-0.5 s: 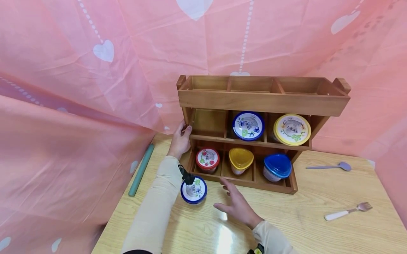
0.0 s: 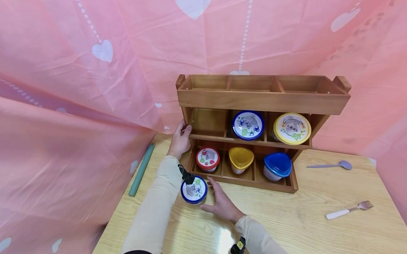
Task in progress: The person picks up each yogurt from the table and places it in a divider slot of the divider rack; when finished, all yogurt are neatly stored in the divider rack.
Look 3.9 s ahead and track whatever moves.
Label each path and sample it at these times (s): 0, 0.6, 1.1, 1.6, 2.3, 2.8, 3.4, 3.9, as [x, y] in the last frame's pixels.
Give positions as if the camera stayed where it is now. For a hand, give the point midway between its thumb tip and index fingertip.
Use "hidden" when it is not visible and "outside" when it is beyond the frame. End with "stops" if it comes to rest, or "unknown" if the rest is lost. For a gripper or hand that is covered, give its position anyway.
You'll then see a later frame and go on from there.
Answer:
yogurt cup with blue-rimmed round lid: [194, 190] [194, 190] [195, 190] [209, 189] [218, 178] [216, 162] [207, 131] [204, 121]
right hand: [211, 190] [203, 188] [203, 189] [218, 187] [227, 178] [226, 162] [216, 131] [214, 121]

